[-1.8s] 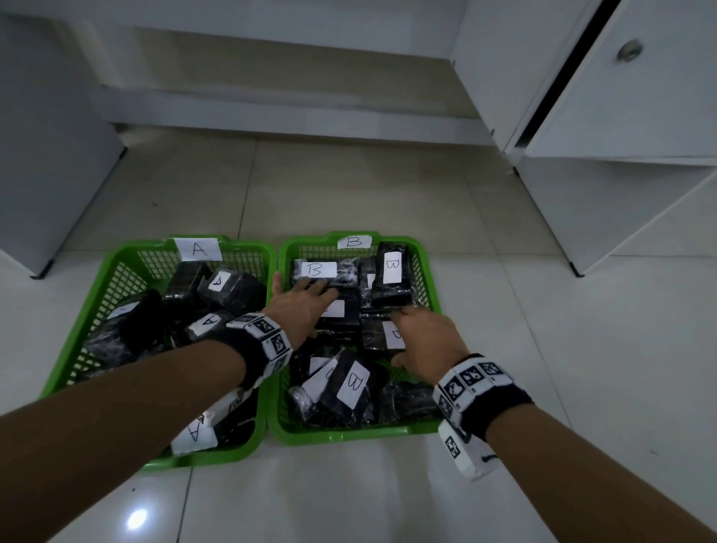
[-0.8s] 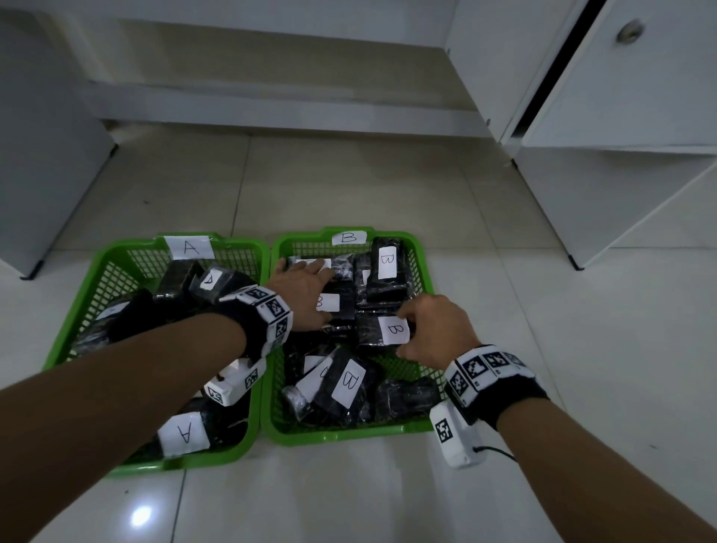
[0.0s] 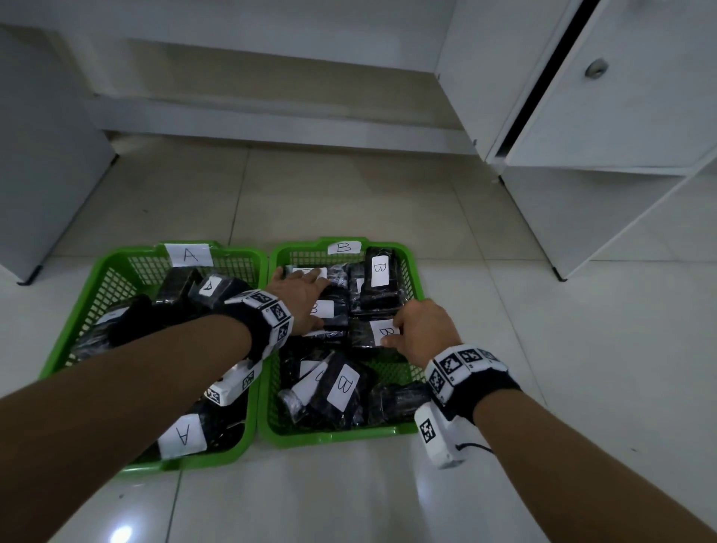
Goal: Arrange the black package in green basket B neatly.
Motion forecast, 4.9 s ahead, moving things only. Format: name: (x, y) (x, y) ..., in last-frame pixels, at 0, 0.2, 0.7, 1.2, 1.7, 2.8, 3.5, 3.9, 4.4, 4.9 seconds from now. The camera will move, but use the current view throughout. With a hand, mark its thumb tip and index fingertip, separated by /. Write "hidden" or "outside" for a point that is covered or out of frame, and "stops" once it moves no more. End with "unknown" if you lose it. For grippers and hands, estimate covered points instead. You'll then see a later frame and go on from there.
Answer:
black package labeled B: (380, 274) (380, 274) (381, 270) (389, 267) (395, 314) (390, 317) hidden hidden hidden (387, 311)
black package labeled B: (342, 389) (342, 389) (342, 389) (342, 389) (344, 383) (326, 332) (312, 259) (308, 258) (314, 270) (317, 271)
slim shiny package labeled B: (305, 387) (305, 387) (305, 387) (305, 387) (305, 387) (305, 387) (305, 387) (305, 387) (305, 387) (323, 371)
left hand: (326, 322)/(328, 278) (328, 317)/(326, 274) (350, 317)/(340, 300) (337, 320)/(336, 300) (355, 409)/(319, 348) (329, 333)/(328, 329) (314, 270)/(310, 267) (293, 260)/(283, 260) (304, 285)/(308, 258) (297, 284)/(298, 269)
right hand: (380, 340)/(397, 334) (399, 322)/(404, 320) (373, 278)/(392, 279) (395, 282)/(395, 259) (404, 331)/(396, 301) (399, 319)/(388, 307) (310, 289)/(330, 270) (331, 263)/(327, 256) (331, 260)/(334, 261) (302, 349)/(315, 342)

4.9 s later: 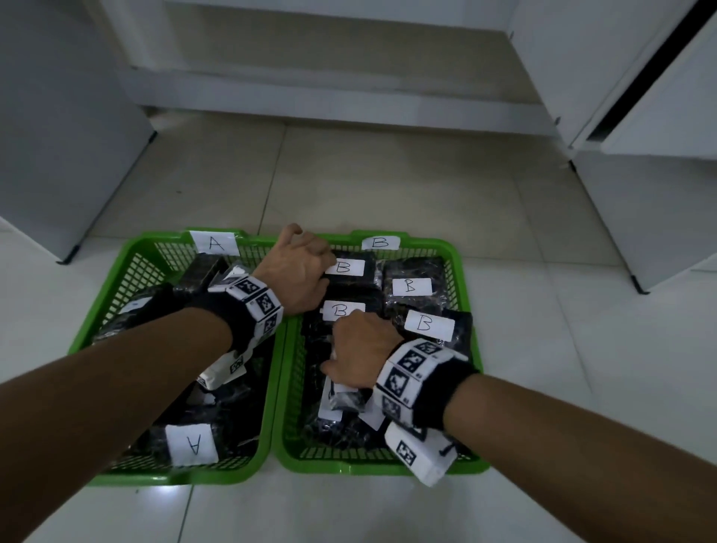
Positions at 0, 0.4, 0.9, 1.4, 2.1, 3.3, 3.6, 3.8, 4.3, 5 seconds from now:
slim shiny package labeled B: (348, 383) (378, 294) (401, 266) (406, 269) (413, 272) stops
black package labeled B: (373, 416) (373, 416) (373, 416) (373, 416) (373, 416) (379, 400) (368, 357) (378, 324) (433, 267) (416, 292)
left hand: (326, 283)/(328, 266) (328, 286)/(347, 265) (338, 289)/(363, 262) (339, 291)/(364, 263) (353, 304)/(353, 286) (380, 423)/(358, 397) (358, 379)/(360, 348) (393, 366)/(368, 312) (370, 302)/(373, 260) (370, 306)/(363, 261)
right hand: (325, 358)/(341, 350) (346, 294)/(376, 288) (404, 275)/(406, 260) (432, 269)/(439, 274) (418, 336)/(424, 305) (436, 364)/(430, 348) (391, 350)/(406, 362) (388, 314)/(401, 318) (439, 253)/(428, 255) (419, 294)/(406, 277)

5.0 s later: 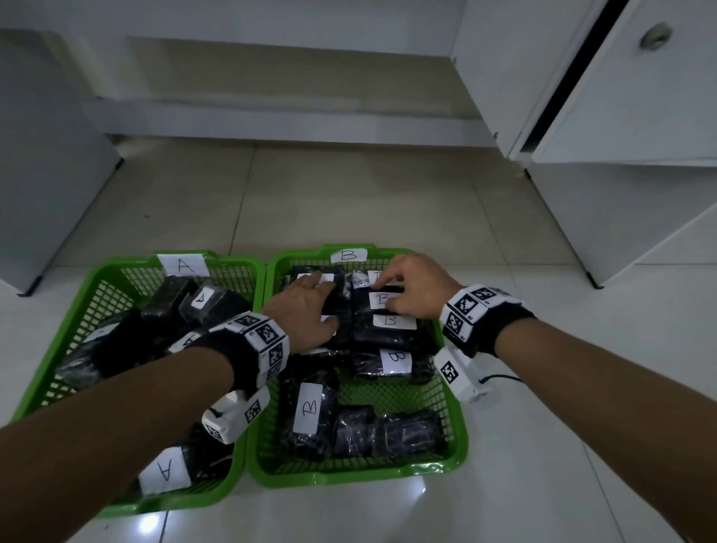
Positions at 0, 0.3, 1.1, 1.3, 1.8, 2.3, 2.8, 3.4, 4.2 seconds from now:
large black package labeled B: (308, 410) (308, 410) (308, 410) (308, 410) (308, 409) (306, 403) (333, 334) (377, 329) (420, 330)
left hand: (340, 317)/(332, 274) (343, 332)/(334, 277) (340, 335)/(334, 279) (329, 334)/(324, 315) (319, 417)/(311, 367) (310, 392)/(311, 358) (311, 318)/(315, 315) (372, 385)/(343, 349) (345, 417)/(322, 414)
right hand: (386, 302)/(374, 286) (381, 299)/(378, 285) (391, 361)/(384, 307) (386, 349)/(388, 328) (375, 453)/(378, 411) (385, 449)/(384, 413) (348, 368)/(365, 323) (366, 312)/(381, 286) (415, 348)/(425, 303)

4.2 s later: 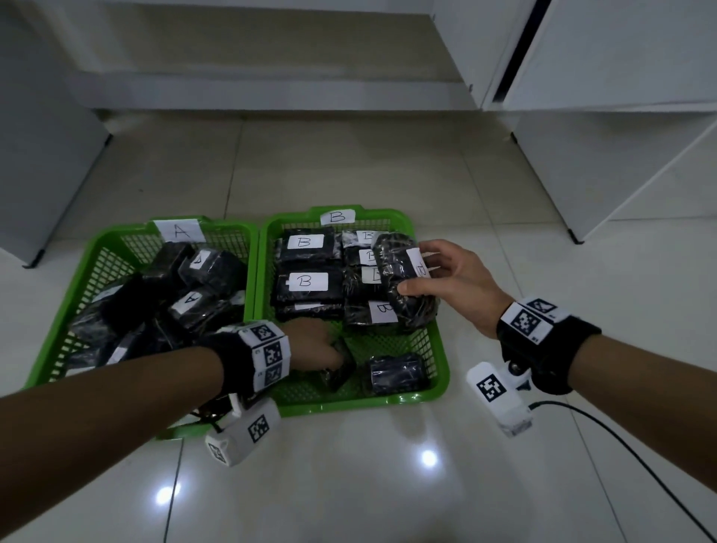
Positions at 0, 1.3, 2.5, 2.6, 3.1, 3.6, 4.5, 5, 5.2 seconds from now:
black package labeled B: (372, 279) (372, 279) (370, 277) (372, 278) (294, 309) (295, 307) (314, 308) stops
large black package labeled B: (404, 277) (307, 350) (313, 347) stops
small black package labeled B: (341, 364) (257, 286) (266, 284) (266, 279) (233, 259) (251, 268) (387, 279) (370, 275) (369, 279)
left hand: (339, 360)/(317, 357) (254, 275)/(252, 297) (264, 277)/(253, 296) (264, 275)/(251, 294) (232, 262)/(237, 265) (247, 269)/(242, 278) (363, 285)/(360, 270) (351, 283)/(349, 270) (346, 286)/(342, 276)
right hand: (399, 290)/(409, 252) (318, 377)/(300, 331) (377, 292)/(369, 264) (380, 300)/(377, 271) (304, 333)/(305, 301) (301, 329)/(302, 288) (407, 291)/(396, 265) (381, 306)/(379, 265) (368, 309)/(369, 261)

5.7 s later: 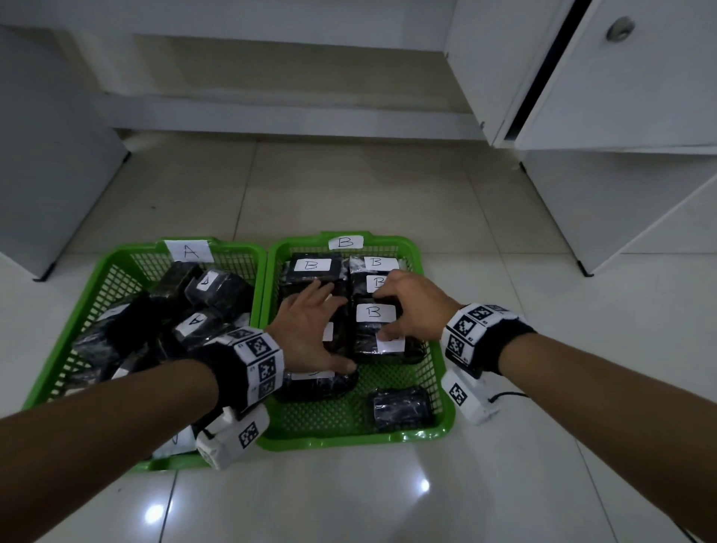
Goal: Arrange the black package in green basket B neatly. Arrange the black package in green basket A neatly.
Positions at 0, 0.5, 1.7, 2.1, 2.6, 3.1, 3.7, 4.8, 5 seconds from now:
black wrapped package labeled B: (400, 408) (400, 408) (392, 370) (397, 376) (387, 390) stops
left hand: (357, 365)/(346, 294) (347, 365)/(337, 296) (373, 364)/(379, 332) (369, 350)/(363, 350) (325, 367)/(336, 317) (324, 371)/(337, 316) (338, 366)/(342, 324) (106, 327)/(119, 317) (122, 303)/(131, 296)
right hand: (376, 336)/(375, 292) (373, 333)/(374, 293) (394, 340)/(389, 341) (408, 410)/(403, 365) (401, 411)/(403, 389) (385, 408)/(394, 377) (355, 376)/(378, 363) (185, 328)/(189, 320) (190, 301)/(196, 297)

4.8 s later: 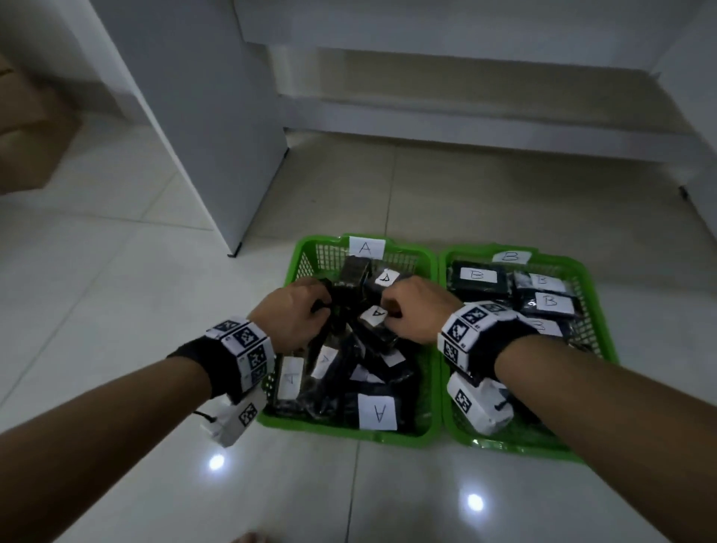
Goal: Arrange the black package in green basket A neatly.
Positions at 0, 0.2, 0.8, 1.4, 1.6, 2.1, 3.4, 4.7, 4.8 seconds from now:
black package with red A label: (354, 274) (354, 274) (353, 268) (344, 267) (345, 268) (339, 261) (353, 274) stops
black package labeled A: (388, 281) (389, 279) (392, 280) (394, 290) (392, 278) (399, 264) (403, 278) (398, 273) (398, 273)
left hand: (327, 310)/(328, 302) (331, 290)/(332, 284) (360, 269)/(339, 265) (325, 275)/(329, 233) (328, 283)/(339, 248) (343, 273)/(331, 243) (298, 279)/(301, 242) (355, 270)/(335, 268) (351, 274)/(332, 266)
right hand: (387, 320)/(386, 313) (390, 297)/(394, 294) (377, 285)/(402, 273) (414, 299)/(406, 266) (367, 290)/(405, 257) (393, 290)/(396, 238) (403, 301)/(407, 263) (361, 321)/(366, 298) (362, 323)/(368, 297)

